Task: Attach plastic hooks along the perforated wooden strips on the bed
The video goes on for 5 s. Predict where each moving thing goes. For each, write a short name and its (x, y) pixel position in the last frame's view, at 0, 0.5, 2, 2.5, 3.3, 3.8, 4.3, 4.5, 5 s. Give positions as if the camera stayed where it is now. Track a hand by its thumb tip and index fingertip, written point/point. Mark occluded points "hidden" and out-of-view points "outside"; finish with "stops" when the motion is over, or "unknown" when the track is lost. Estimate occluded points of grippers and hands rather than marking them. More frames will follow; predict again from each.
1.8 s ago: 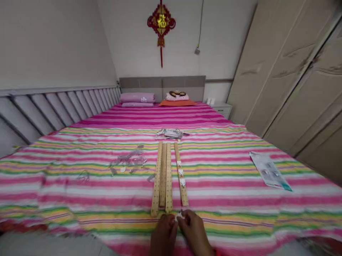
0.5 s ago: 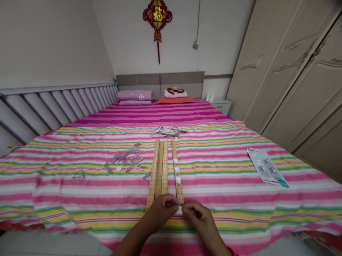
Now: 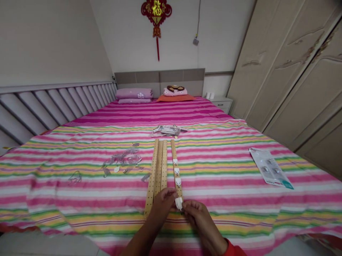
white plastic hook: (179, 203) (180, 197) stops
white plastic hook: (116, 169) (116, 169) (116, 169) (116, 170) (146, 168) (171, 172) (177, 162) stops
left hand: (178, 193)/(177, 193) (174, 197)/(180, 193) (149, 183)/(153, 177) (119, 171)/(114, 171) (146, 171)/(144, 169) (171, 168)/(170, 173) (177, 160)/(176, 162) (178, 157)/(177, 162) (177, 160)/(174, 161)
right hand: (182, 201)/(184, 210) (183, 196)/(185, 201) (185, 190)/(190, 201) unknown

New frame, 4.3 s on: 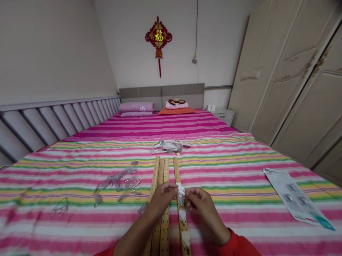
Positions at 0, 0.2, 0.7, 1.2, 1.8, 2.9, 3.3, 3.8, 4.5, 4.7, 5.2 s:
white plastic hook: (181, 191) (182, 192) (181, 189) (184, 195) (183, 196) (179, 175) stops
left hand: (181, 188)/(179, 189) (183, 184)/(181, 189) (180, 188)/(178, 188) (183, 191)/(182, 190) (183, 193)/(183, 186) (178, 174)/(175, 175) (175, 175)/(175, 175) (175, 175)/(175, 175) (174, 174)/(176, 175) (166, 174)/(168, 175) (132, 189)/(133, 190)
right hand: (184, 189)/(185, 194) (188, 191)/(185, 192) (189, 192)/(185, 189) (187, 189)/(185, 192) (188, 191)/(184, 183) (179, 173)/(182, 175) (179, 173)/(182, 175) (179, 174)/(183, 176) (180, 173)/(183, 179) (183, 174)/(185, 181) (184, 188)/(187, 196)

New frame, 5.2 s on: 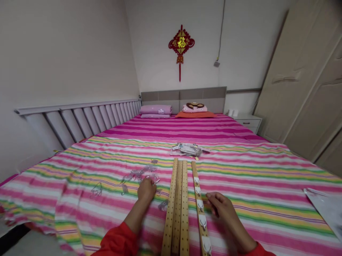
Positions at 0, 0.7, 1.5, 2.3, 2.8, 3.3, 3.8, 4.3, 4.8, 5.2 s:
white plastic hook: (149, 178) (157, 180) (160, 183) (162, 183) (165, 181) (171, 177) (169, 174) (173, 172) (190, 173) (192, 174)
left hand: (152, 185)/(154, 186) (154, 183)/(154, 183) (155, 186)/(157, 186) (159, 178)/(159, 179) (157, 174)/(158, 177) (159, 171)/(161, 173) (169, 182)/(168, 181) (161, 192)/(161, 191) (165, 180)/(165, 182) (197, 179)/(194, 172)
right hand: (207, 192)/(209, 201) (191, 197)/(193, 202) unknown

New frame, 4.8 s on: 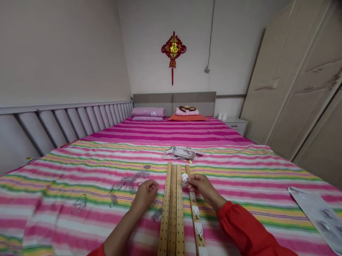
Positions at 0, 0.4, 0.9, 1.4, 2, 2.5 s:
white plastic hook: (185, 178) (187, 179) (191, 184) (193, 186) (190, 179) (193, 174)
left hand: (159, 187)/(158, 189) (193, 185)/(189, 177) (190, 183)/(189, 183) (192, 187)/(191, 186) (188, 179)/(188, 182) (192, 176)/(191, 178)
right hand: (186, 178)/(188, 181) (194, 183)/(189, 185) (198, 187)/(194, 191) (194, 188)/(197, 192) (199, 176)/(199, 173) (195, 173)/(196, 177)

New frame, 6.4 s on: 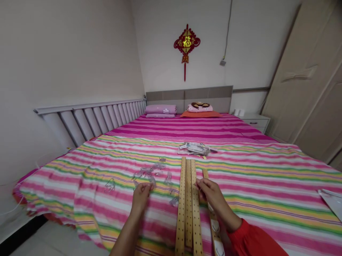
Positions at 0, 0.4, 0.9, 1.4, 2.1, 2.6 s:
clear adhesive hook: (152, 183) (174, 187) (203, 188) (208, 189) (208, 171) (205, 172)
left hand: (153, 182)/(151, 185) (174, 190)/(172, 189) (205, 197)/(202, 198) (208, 191)/(204, 190) (204, 170)/(205, 169) (203, 174)/(202, 172)
right hand: (196, 178)/(198, 188) (193, 195)/(192, 194) (209, 195)/(208, 199) (213, 195)/(212, 202) (211, 171)/(214, 174) (209, 173)/(211, 176)

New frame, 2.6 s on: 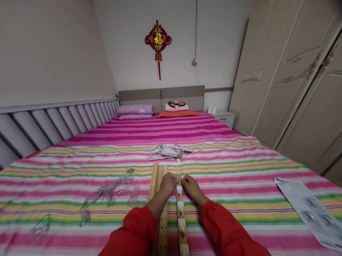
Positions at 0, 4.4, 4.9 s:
wooden strip with white hooks: (182, 219) (280, 220) (283, 223)
right hand: (182, 179)/(184, 183) outside unknown

